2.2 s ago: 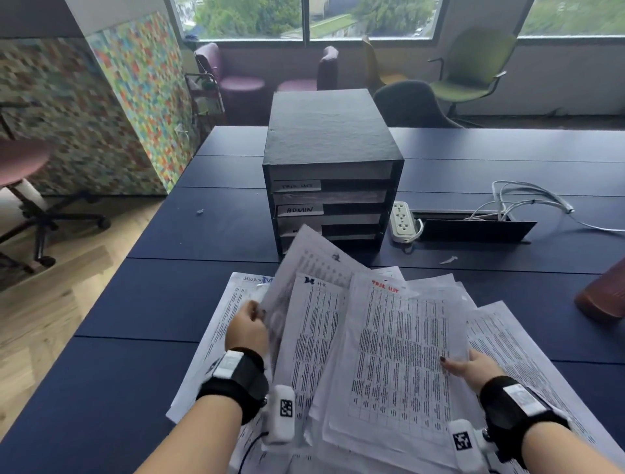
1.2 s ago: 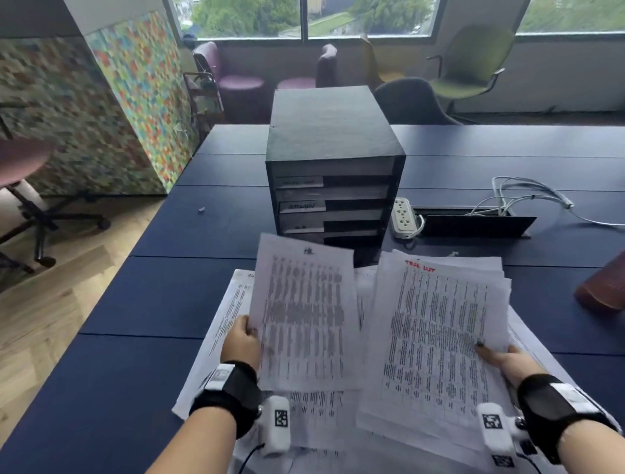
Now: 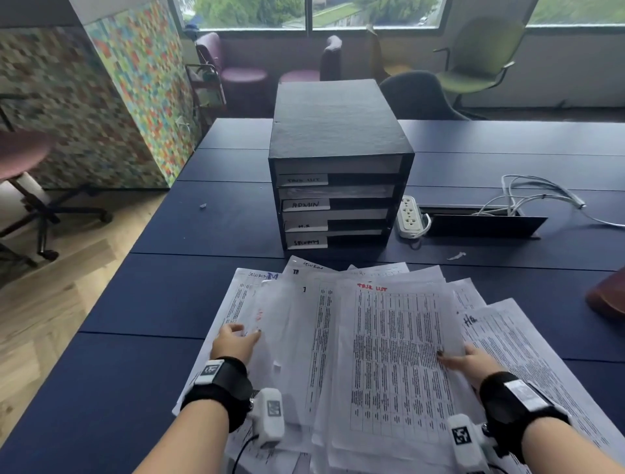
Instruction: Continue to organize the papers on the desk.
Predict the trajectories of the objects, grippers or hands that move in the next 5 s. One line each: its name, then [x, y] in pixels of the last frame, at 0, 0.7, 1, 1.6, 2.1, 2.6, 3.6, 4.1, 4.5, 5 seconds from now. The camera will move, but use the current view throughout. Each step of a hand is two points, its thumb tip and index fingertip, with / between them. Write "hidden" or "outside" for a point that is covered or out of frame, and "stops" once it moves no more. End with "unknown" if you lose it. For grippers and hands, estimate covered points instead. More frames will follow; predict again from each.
stack of task list papers: [397, 366] [397, 367] [396, 373] [398, 383] [413, 366] [412, 353] [406, 379] stops
task list sheet with red writing on back: [271, 327] [287, 215] [349, 296] [333, 319] [282, 333] [367, 376] hidden hidden hidden hidden
left hand: [258, 330]/[243, 328] [256, 242]/[259, 247] [288, 314]/[300, 309] [281, 339]/[272, 330] [220, 312]/[229, 308] [324, 291]/[326, 288] [262, 329]/[270, 320] [315, 331]/[311, 323] [318, 329]/[326, 323] [311, 321]/[301, 316]
right hand: [435, 360]/[437, 351] [434, 360]/[437, 353] [437, 358]/[438, 350] [437, 358]/[438, 349] [453, 353]/[454, 347] [424, 347]/[423, 338] [453, 356]/[450, 351] [444, 363]/[448, 357] stops

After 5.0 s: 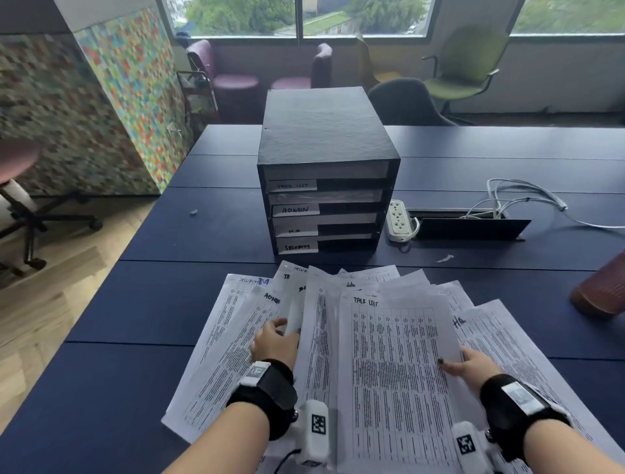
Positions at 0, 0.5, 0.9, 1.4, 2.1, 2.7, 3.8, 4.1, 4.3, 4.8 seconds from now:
stack of task list papers: [395, 381] [396, 381] [396, 380] [397, 377] [394, 388] [397, 385] [393, 380] [403, 383] [420, 372] [440, 379]
printed paper sheet: hidden hidden hidden [303, 311] [373, 312] [338, 296] [366, 229] [341, 280] [333, 292] [361, 353]
left hand: [301, 325]/[291, 321] [299, 320]/[301, 327] [290, 313]/[287, 320] [290, 301]/[294, 312] [326, 315]/[343, 330] [308, 327]/[314, 317] [280, 237]/[311, 231] [269, 236]/[299, 201] [274, 217]/[321, 200] [335, 266]/[350, 261]
right hand: [435, 365]/[437, 356] [435, 365]/[437, 356] [434, 365]/[435, 356] [434, 364]/[436, 356] [425, 365]/[435, 359] [433, 364]/[436, 356] [436, 365]/[436, 353] [444, 355]/[442, 339] [460, 347]/[458, 333] [474, 360]/[470, 341]

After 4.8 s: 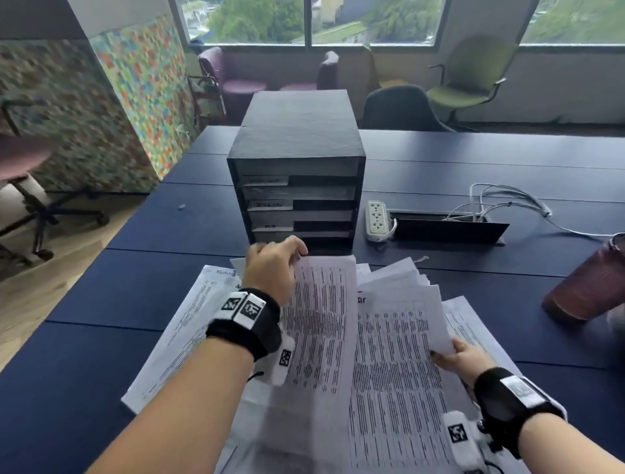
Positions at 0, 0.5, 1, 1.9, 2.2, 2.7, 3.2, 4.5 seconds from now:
stack of task list papers: [398, 376] [397, 356] [378, 316] [349, 368] [346, 366] [348, 368] [356, 364] [352, 363]
printed paper sheet: [311, 342] [291, 332] [271, 332] hidden hidden hidden hidden hidden
sheet headed Admin: hidden hidden hidden [229, 349] [226, 344] [224, 355] [215, 339] hidden
left hand: [292, 257]/[306, 253] [276, 353]/[285, 316] [268, 358]/[261, 317] [244, 323]/[253, 313] [225, 306]/[209, 297] [221, 317]/[214, 309] [190, 296]/[205, 293] [268, 328]/[269, 317]
right hand: [433, 358]/[432, 339] [432, 334]/[435, 323] [412, 300]/[418, 289] [384, 351]/[388, 346] [379, 354]/[386, 350] [376, 352]/[387, 352] [393, 359]/[395, 346] [390, 351]/[396, 351]

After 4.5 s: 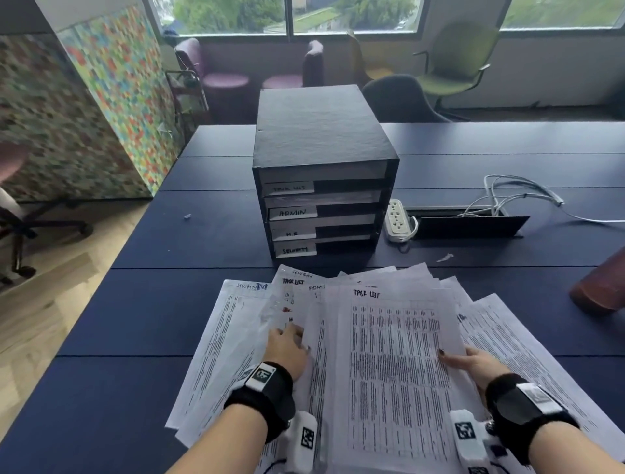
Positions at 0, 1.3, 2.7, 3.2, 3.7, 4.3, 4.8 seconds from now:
sheet with bold Task List heading: [291, 291] [291, 291] [291, 291] [291, 291] [302, 293] [260, 217] [353, 362]
left hand: [305, 343]/[303, 332] [291, 347]/[268, 335] [263, 323]/[256, 332] [280, 329]/[262, 321] [278, 332]/[292, 325] [211, 225]/[212, 213] [304, 321]/[306, 309]
right hand: [435, 358]/[437, 356] [434, 368]/[437, 357] [431, 367]/[435, 358] [432, 368]/[436, 358] [435, 371]/[438, 354] [437, 368]/[436, 353] [431, 350]/[429, 341]

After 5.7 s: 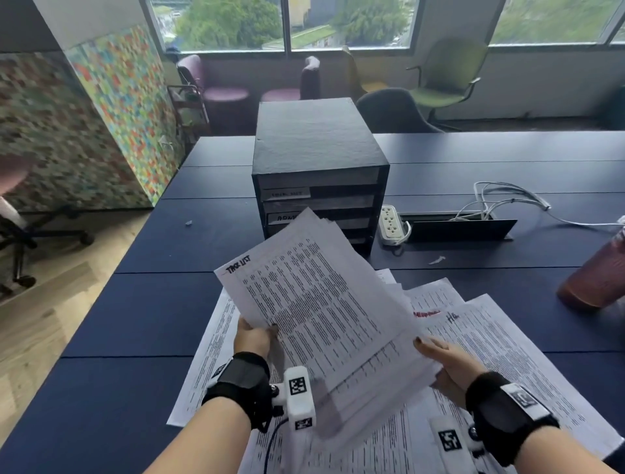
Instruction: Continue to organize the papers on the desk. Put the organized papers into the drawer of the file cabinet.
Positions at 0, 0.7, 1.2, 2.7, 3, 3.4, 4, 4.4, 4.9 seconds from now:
stack of task list papers: [327, 313] [351, 349] [373, 381] [356, 307] [358, 304] [356, 300] [351, 306] [349, 309] [347, 283]
left hand: [277, 333]/[264, 311] [312, 357]/[300, 348] [300, 347]/[292, 351] [287, 302]/[269, 283] [283, 305]/[279, 292] [288, 302]/[283, 290] [283, 304]/[278, 288] [298, 319]/[286, 293] [269, 279]/[259, 277]
right hand: [410, 343]/[397, 339] [413, 359]/[419, 363] [426, 374]/[430, 359] [424, 312]/[425, 294] [423, 313]/[426, 302] [423, 304]/[430, 280] [381, 286]/[388, 263] [360, 295]/[360, 269] [389, 261]/[385, 247]

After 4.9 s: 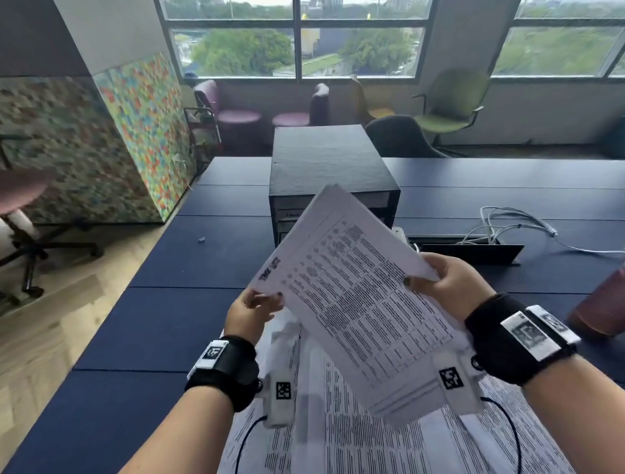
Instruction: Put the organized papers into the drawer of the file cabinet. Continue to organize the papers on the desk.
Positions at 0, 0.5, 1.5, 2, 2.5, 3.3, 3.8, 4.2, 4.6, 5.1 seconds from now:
stack of task list papers: [359, 303] [348, 284] [339, 229] [331, 205] [329, 200] hidden hidden hidden hidden hidden
bunch of Admin papers: [371, 442] [371, 442] [371, 442] [371, 442] [371, 442] [371, 442] [370, 421] [372, 414] [381, 402] [376, 405]
left hand: [283, 297]/[274, 294] [297, 280]/[301, 272] [299, 228]/[298, 233] [302, 219]/[302, 213] [307, 216]/[304, 209] [310, 362]/[311, 352] [321, 361]/[320, 362] [316, 358]/[319, 352] [326, 355]/[319, 342] [319, 362]/[321, 327]
right hand: [401, 282]/[398, 269] [386, 280]/[388, 276] [388, 247]/[386, 234] [372, 204]/[372, 201] [359, 207]/[359, 207] [413, 361]/[407, 348] [404, 375]/[405, 338] [419, 369]/[424, 348] [433, 357]/[433, 348] [418, 346]/[420, 340]

